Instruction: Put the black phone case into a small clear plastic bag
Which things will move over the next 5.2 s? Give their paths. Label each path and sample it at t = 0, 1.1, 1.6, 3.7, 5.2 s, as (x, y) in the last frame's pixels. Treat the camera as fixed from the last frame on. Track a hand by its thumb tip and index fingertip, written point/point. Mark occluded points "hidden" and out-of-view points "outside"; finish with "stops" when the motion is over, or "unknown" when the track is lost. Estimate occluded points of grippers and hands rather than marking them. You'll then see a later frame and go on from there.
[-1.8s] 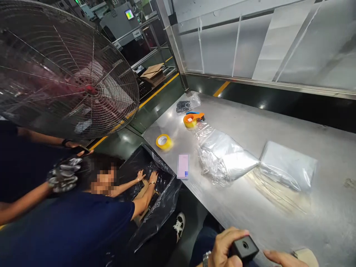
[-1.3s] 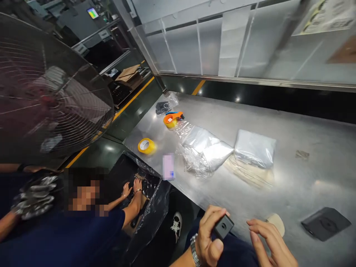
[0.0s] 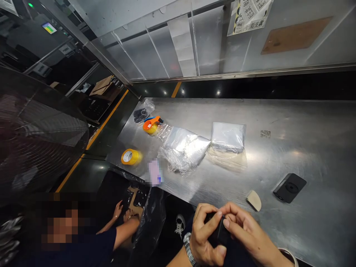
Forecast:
black phone case: (217, 230) (218, 207) (234, 196) (218, 183) (218, 183)
right hand: (221, 217)/(219, 217) (226, 207)/(221, 208) (242, 205)/(238, 197) (190, 162)/(186, 159) (203, 149)/(204, 151)

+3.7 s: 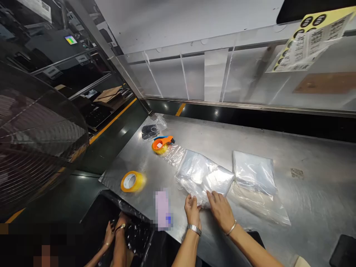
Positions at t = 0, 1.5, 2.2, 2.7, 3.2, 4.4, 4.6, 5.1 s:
left hand: (196, 195)/(193, 193) (185, 184)/(185, 180) (188, 182)/(190, 180) (204, 193)/(205, 192) (199, 195)/(202, 199) (192, 203)/(196, 208) (196, 210)/(198, 210) (206, 211)/(206, 207)
right hand: (212, 201)/(206, 196) (233, 189)/(230, 190) (208, 186)/(206, 189) (206, 180)/(207, 189) (199, 184)/(204, 187) (219, 173)/(222, 176) (221, 179)/(218, 174) (219, 189)/(216, 188)

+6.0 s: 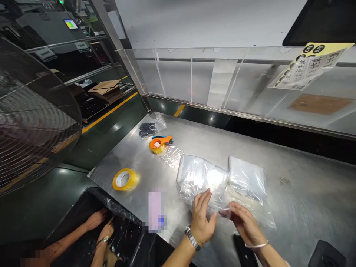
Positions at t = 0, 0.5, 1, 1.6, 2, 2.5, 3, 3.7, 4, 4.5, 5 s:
black phone case: (245, 252) (245, 252) (245, 252) (245, 252) (245, 252) (245, 252) (245, 252) (245, 252) (245, 252) outside hidden
small clear plastic bag: (221, 211) (240, 238) (258, 248) outside (250, 259) (245, 251) (257, 259) (236, 245) (235, 237) (234, 233) (246, 240)
left hand: (215, 213)/(213, 193) (235, 223)/(233, 224) (242, 225)/(242, 226) (262, 254)/(260, 257) (237, 233)/(237, 237) (228, 230)/(230, 236) (250, 253)/(244, 251) (227, 237)/(230, 238) (232, 245)/(235, 240) (227, 238)/(226, 231) (236, 242)/(239, 247)
right hand: (228, 204)/(226, 213) (251, 228)/(249, 238) (272, 248)/(271, 253) (269, 256)/(267, 264) (286, 253)/(273, 231) (264, 253)/(262, 255) (252, 257)/(255, 261) (246, 243)/(241, 243) (244, 247)/(235, 245) outside unknown

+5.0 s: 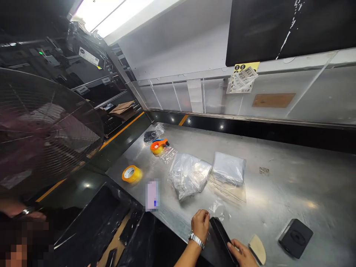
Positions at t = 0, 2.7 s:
small clear plastic bag: (217, 212) (200, 230)
left hand: (209, 214)/(211, 217) (205, 232)/(201, 221)

